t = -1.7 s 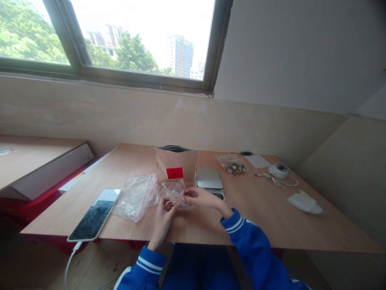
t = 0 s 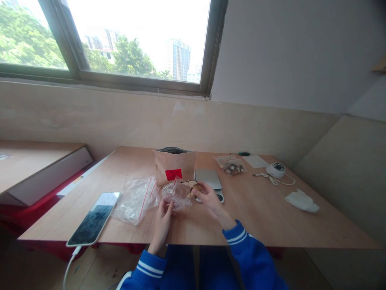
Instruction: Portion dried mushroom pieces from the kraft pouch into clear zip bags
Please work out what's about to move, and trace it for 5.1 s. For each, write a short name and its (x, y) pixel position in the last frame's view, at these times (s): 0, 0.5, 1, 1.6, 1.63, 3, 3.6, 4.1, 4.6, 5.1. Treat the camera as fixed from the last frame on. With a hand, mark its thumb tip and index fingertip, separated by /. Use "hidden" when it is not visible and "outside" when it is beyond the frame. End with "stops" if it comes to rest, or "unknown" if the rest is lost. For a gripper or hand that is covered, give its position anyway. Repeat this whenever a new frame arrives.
clear zip bag: (177, 197) (178, 197) (178, 197) (178, 196) (178, 196) hidden (146, 196) hidden hidden hidden
clear zip bag: (232, 167) (232, 167) (232, 167) (232, 167) (232, 167) (234, 166) (247, 186) (223, 192) (194, 210) (189, 218)
bunch of dried mushroom pieces: (192, 189) (178, 143) (173, 149) hidden hidden hidden hidden hidden hidden hidden
left hand: (174, 202)/(173, 201) (174, 203)/(173, 202) (173, 202)/(172, 201) (172, 203)/(168, 193) (173, 203)/(169, 193) unknown
right hand: (193, 191)/(195, 184) (177, 148)/(180, 142) (169, 152)/(170, 144) (185, 161)/(181, 160) (185, 166)/(184, 164) (227, 171)/(227, 167) (258, 190)/(258, 188) (240, 197)/(236, 194) (210, 223)/(198, 223) (187, 207)/(188, 203)

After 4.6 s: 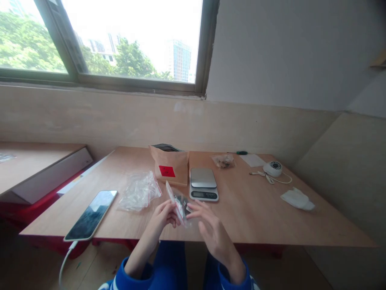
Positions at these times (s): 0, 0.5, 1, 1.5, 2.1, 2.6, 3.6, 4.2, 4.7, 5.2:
clear zip bag: (179, 206) (178, 215) (171, 211) (171, 216) (165, 213) (178, 193) (168, 200) (168, 198) stops
bunch of dried mushroom pieces: hidden hidden hidden hidden hidden hidden (173, 192) (182, 186) (181, 181) (178, 158)
left hand: (177, 201)/(179, 209) (181, 216)/(182, 228) (176, 208)/(180, 214) (175, 207)/(178, 213) (174, 206)/(175, 218) (170, 206)/(175, 200) (170, 200)/(174, 200) (168, 197)/(172, 196) stops
right hand: (198, 219)/(186, 219) (179, 205)/(181, 201) (176, 208)/(175, 211) (178, 208)/(174, 213) (178, 201)/(177, 208) (190, 170)/(188, 173) (172, 199)/(170, 191) (179, 191)/(181, 183) (179, 182)/(182, 173) (175, 163)/(177, 155)

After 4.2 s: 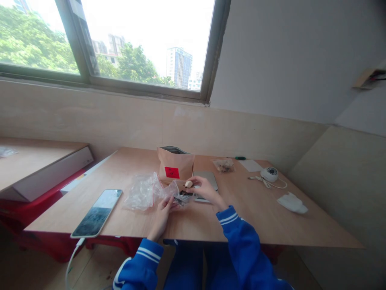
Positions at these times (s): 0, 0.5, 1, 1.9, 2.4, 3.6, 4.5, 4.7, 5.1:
bunch of dried mushroom pieces: (189, 187) (188, 182) (187, 160) hidden hidden hidden hidden hidden hidden
bunch of dark dried mushroom pieces: (181, 199) (182, 200) (182, 199) (183, 200) (178, 201) (189, 191) (177, 147) (176, 147) hidden
dried mushroom slice: hidden hidden hidden hidden hidden hidden (167, 160) (155, 191) (155, 191)
right hand: (186, 191)/(187, 184) (187, 182)/(189, 175) (186, 163)/(186, 157) (188, 169)/(179, 173) (176, 206)/(171, 187) (187, 193)/(187, 188) (176, 149)/(174, 148) (173, 150)/(172, 150) (175, 145)/(171, 142)

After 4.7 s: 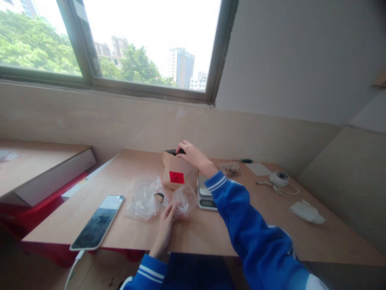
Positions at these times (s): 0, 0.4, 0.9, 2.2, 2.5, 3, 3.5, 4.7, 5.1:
clear zip bag: (183, 201) (183, 202) (184, 199) (197, 208) (187, 212) (160, 209) (153, 196) hidden hidden
clear zip bag: (231, 169) (231, 169) (231, 169) (231, 169) (231, 169) (231, 169) (230, 168) (192, 203) (191, 219)
left hand: (176, 206)/(177, 203) (177, 207)/(178, 203) (178, 209)/(178, 205) (188, 223)/(186, 217) (177, 207)/(178, 204) (148, 195)/(150, 197) (150, 189)/(148, 184) (190, 212)/(189, 210) (196, 214)/(192, 225)
right hand: (178, 154)/(177, 154) (181, 150)/(177, 147) (162, 198)/(157, 198) (206, 188)/(203, 190) (198, 193)/(194, 191) (184, 218)/(182, 211) (226, 176)/(225, 170) (195, 218)/(191, 215) (197, 223)/(197, 227)

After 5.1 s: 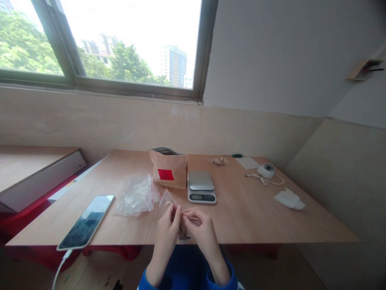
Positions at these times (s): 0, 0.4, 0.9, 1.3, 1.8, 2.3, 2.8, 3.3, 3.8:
clear zip bag: (175, 211) (172, 213) (189, 198) (174, 197) (168, 199) (171, 196) stops
pale dried mushroom piece: hidden hidden hidden (178, 195) (176, 198) (182, 161) hidden hidden hidden
left hand: (182, 207)/(179, 218) (182, 210)/(182, 219) (176, 222)/(184, 235) (179, 206)/(177, 199) (176, 205)/(175, 200) (175, 202)/(174, 195) (176, 203)/(175, 196) (178, 207)/(175, 195) (175, 204)/(172, 194)
right hand: (182, 215)/(182, 219) (183, 213)/(183, 211) (206, 181)/(206, 185) (187, 186)/(187, 183) (170, 203)/(167, 197) (183, 165)/(182, 160) (175, 151)/(173, 148) (180, 197)/(174, 197) (177, 205)/(176, 199)

